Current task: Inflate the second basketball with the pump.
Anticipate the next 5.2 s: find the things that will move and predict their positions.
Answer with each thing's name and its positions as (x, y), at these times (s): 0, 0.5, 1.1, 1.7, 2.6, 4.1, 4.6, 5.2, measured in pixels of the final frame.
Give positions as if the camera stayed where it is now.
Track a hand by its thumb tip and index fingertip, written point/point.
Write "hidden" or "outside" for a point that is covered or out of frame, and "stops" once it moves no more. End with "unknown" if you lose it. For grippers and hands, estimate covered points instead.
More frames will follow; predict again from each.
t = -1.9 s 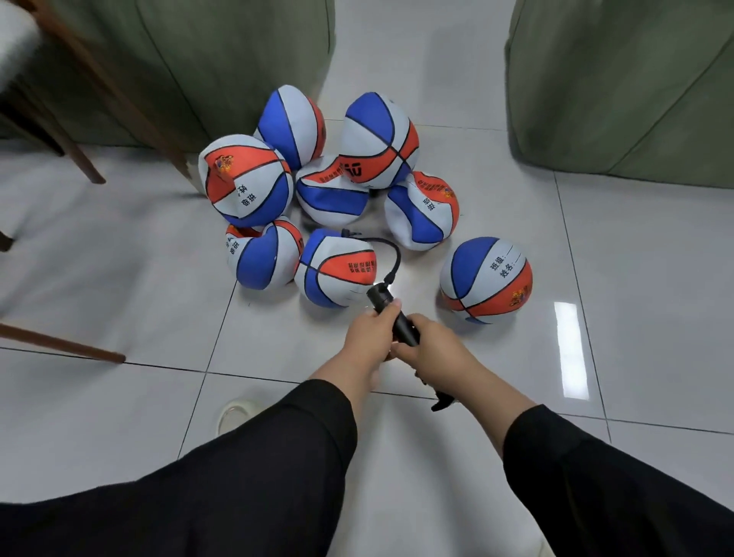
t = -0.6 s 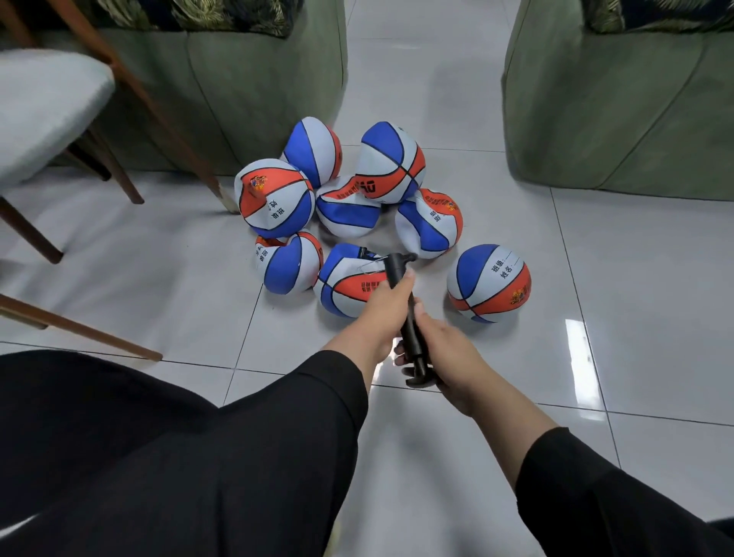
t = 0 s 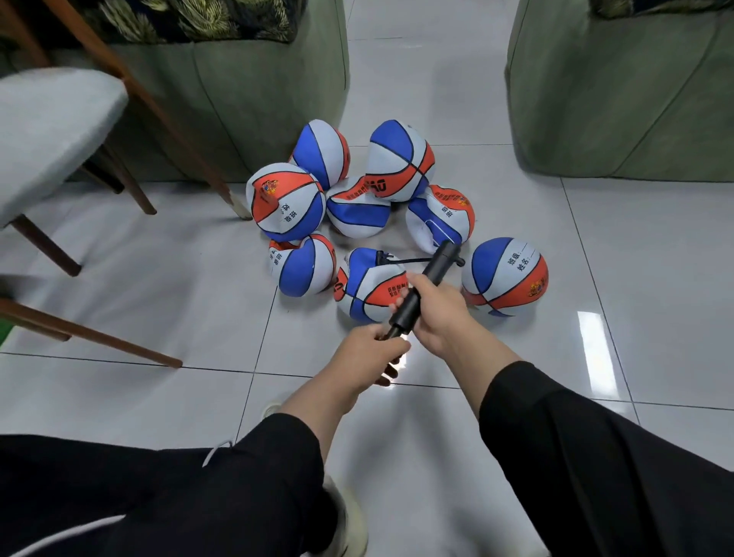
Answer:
black hand pump: (421, 293) (426, 274) (458, 255) (425, 263) (427, 261) (415, 272) (410, 283) (458, 269)
left hand: (404, 344)/(402, 349) (387, 315)/(372, 332) (378, 302)/(375, 339) (375, 294)/(384, 325) (372, 298)/(376, 331) (374, 286)/(387, 318) (363, 296)/(379, 325) (394, 294)/(391, 329)
right hand: (405, 278)/(407, 284) (407, 269)/(416, 270) (440, 251)/(451, 252) (407, 261)/(413, 261) (406, 257)/(413, 258) (396, 272)/(400, 271) (388, 286)/(394, 286) (439, 263)/(443, 264)

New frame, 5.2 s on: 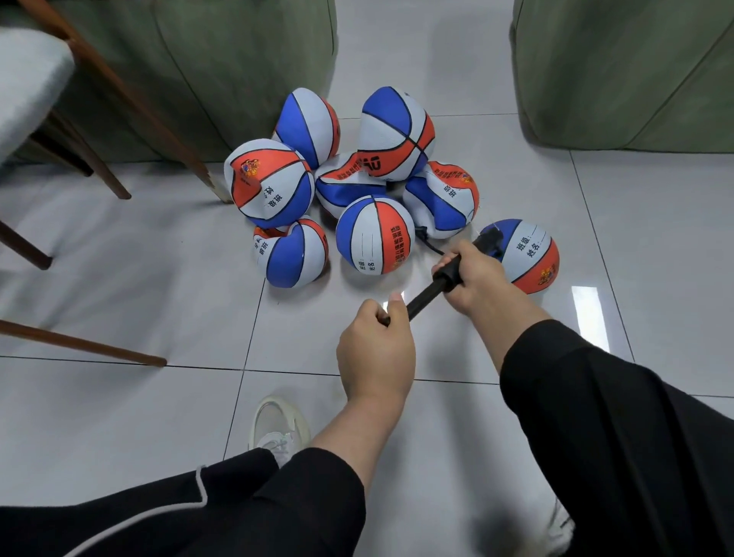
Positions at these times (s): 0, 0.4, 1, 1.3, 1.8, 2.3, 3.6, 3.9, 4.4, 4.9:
black hand pump: (464, 261) (415, 286) (438, 276) (416, 289) (453, 274) (416, 287) (414, 287) (441, 275) (409, 286) (443, 277)
left hand: (393, 292)/(390, 334) (373, 295)/(382, 330) (379, 297)/(382, 332) (379, 295)/(386, 332) (389, 295)/(388, 332) (387, 294)/(386, 332) (375, 298)/(378, 327) (394, 295)/(390, 329) (372, 302)/(374, 335) (394, 295)/(389, 329)
right hand: (442, 252)/(446, 253) (389, 288)/(397, 290) (417, 268)/(421, 268) (391, 288)/(397, 289) (431, 266)/(436, 265) (393, 285)/(400, 282) (388, 286)/(396, 284) (419, 268)/(421, 267) (385, 292)/(390, 291) (420, 268)/(426, 268)

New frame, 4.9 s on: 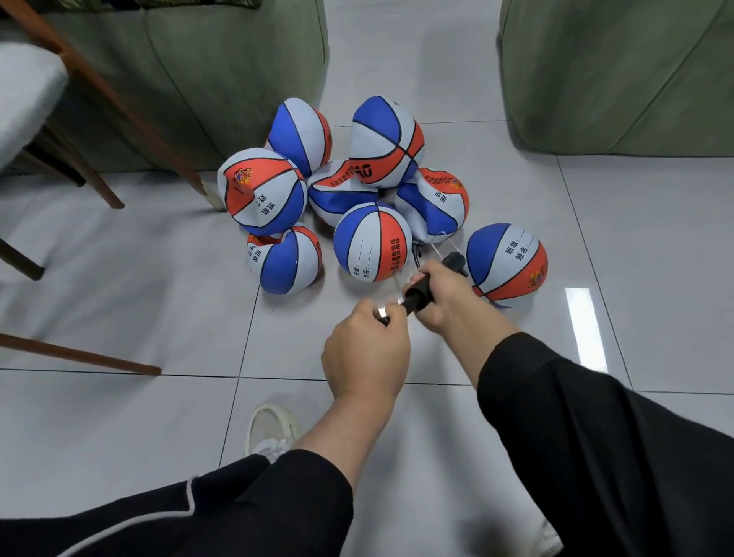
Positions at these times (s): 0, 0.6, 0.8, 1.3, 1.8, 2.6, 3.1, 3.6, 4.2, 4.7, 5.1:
black hand pump: (434, 281) (433, 275) (438, 285) (408, 296) (419, 295) (433, 293) (417, 299) (454, 294) (440, 296) (432, 293) (435, 272)
red, white and blue basketball: (373, 241) (373, 241) (373, 241) (373, 241) (373, 241) (373, 241) (373, 241) (413, 248) (413, 246) (386, 251) (385, 239)
left hand: (386, 299)/(381, 333) (393, 295)/(385, 332) (388, 300)/(382, 336) (388, 298)/(383, 334) (388, 299)/(382, 333) (393, 296)/(384, 328) (398, 302)/(386, 337) (403, 261)/(371, 224) (420, 278)/(401, 228) (380, 259)/(362, 239) (395, 262)/(394, 277)
right hand: (412, 273)/(417, 272) (409, 272)/(413, 267) (416, 273)/(418, 273) (383, 297)/(387, 292) (395, 290)/(399, 287) (407, 284)/(412, 282) (393, 303)/(395, 300) (437, 286)/(440, 286) (426, 281)/(427, 286) (417, 274)/(420, 282) (428, 245)/(431, 255)

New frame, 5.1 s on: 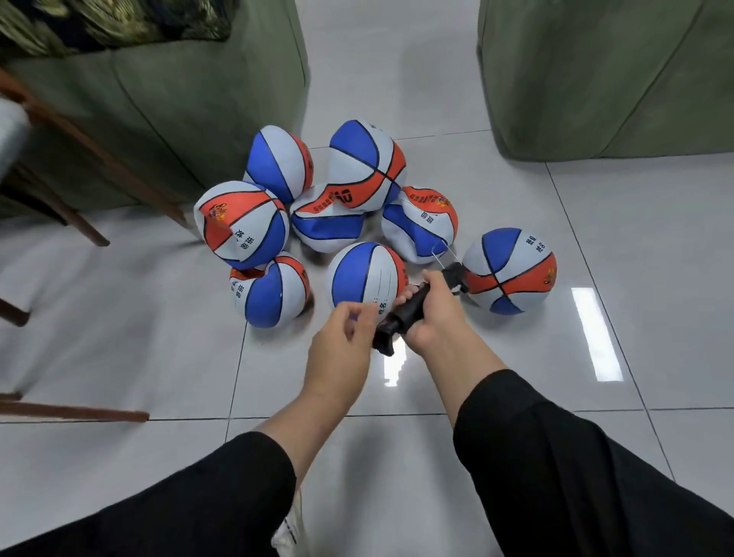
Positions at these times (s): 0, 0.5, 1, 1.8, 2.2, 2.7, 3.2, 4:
black hand pump: (421, 303) (415, 306) (398, 313) (384, 311) (426, 295) (392, 303) (407, 311) (435, 335)
left hand: (373, 301)/(376, 315) (372, 322)/(357, 332) (359, 300)/(341, 307) (347, 313)/(335, 338) (374, 321)/(352, 338) (374, 301)/(351, 318) (372, 312)/(352, 325) (350, 279)/(339, 283)
right hand: (412, 275)/(414, 286) (408, 281)/(411, 289) (383, 290)/(380, 297) (366, 299)/(370, 298) (408, 276)/(415, 276) (367, 290)/(375, 296) (389, 294)/(401, 298) (418, 322)/(422, 324)

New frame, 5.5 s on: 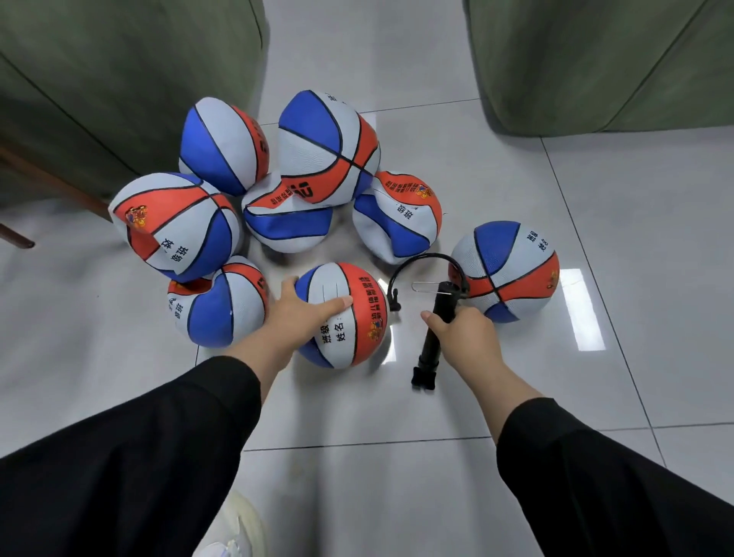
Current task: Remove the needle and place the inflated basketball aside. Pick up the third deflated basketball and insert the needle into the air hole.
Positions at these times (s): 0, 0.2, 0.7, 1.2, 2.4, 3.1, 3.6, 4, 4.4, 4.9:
black hand pump: (436, 330) (435, 325) (457, 315) (457, 315) (472, 309) (452, 320) (523, 297) (607, 153) (591, 206) (603, 210)
red, white and blue basketball: (337, 315) (336, 348) (313, 353) (304, 351) (300, 348) (329, 296) (328, 322) (475, 256) (480, 328) (467, 322)
left hand: (350, 297)/(305, 279) (332, 325)/(307, 323) (323, 316)/(326, 299) (354, 372)/(336, 308) (334, 350)/(301, 288) (358, 287)/(306, 234) (361, 295)/(302, 248) (464, 204)/(412, 213) (479, 310)/(426, 292) (486, 331)/(433, 279)
right hand: (425, 309)/(444, 323) (428, 314)/(442, 325) (379, 327)/(375, 339) (349, 328)/(359, 350) (462, 317)/(470, 309) (443, 336)/(454, 330) (484, 305)/(491, 297) (562, 175)/(571, 194) (563, 227)/(572, 236) (587, 222)/(590, 223)

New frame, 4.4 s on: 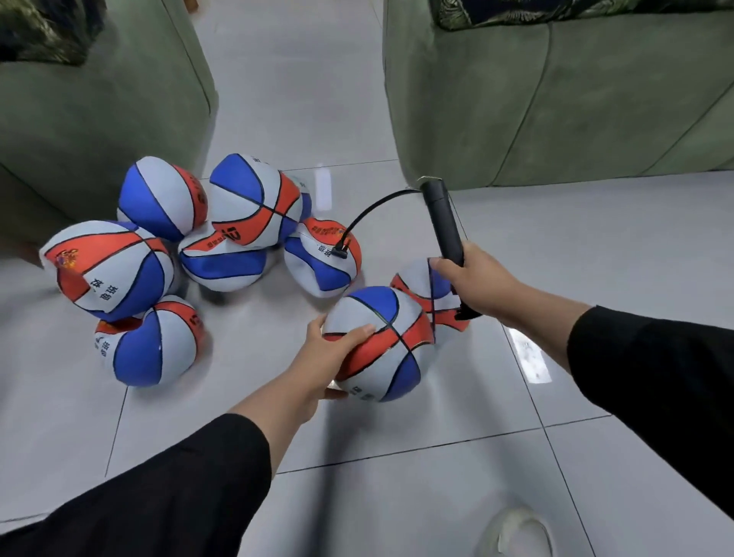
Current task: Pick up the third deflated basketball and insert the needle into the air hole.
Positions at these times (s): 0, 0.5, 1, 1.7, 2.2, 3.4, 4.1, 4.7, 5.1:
black hand pump: (448, 241) (471, 245) (477, 234) (379, 155) (321, 193) (285, 180) (362, 162) (370, 145) (374, 74)
red, white and blue basketball: (255, 201) (255, 201) (255, 201) (255, 201) (255, 201) (255, 201) (255, 198) (256, 203) (248, 144)
left hand: (371, 326)/(336, 316) (391, 348)/(349, 307) (396, 324)/(353, 291) (271, 163)/(264, 164) (208, 174)/(214, 198) (251, 202)/(249, 229) (249, 198)/(194, 173) (259, 191)/(214, 186) (226, 143)/(191, 126)
right hand: (431, 258)/(442, 264) (460, 255)/(465, 256) (464, 242)/(471, 246) (362, 176)/(366, 176) (290, 213)/(295, 217) (247, 203)/(260, 184) (323, 183)/(338, 173) (334, 162)/(342, 159) (321, 66)/(338, 78)

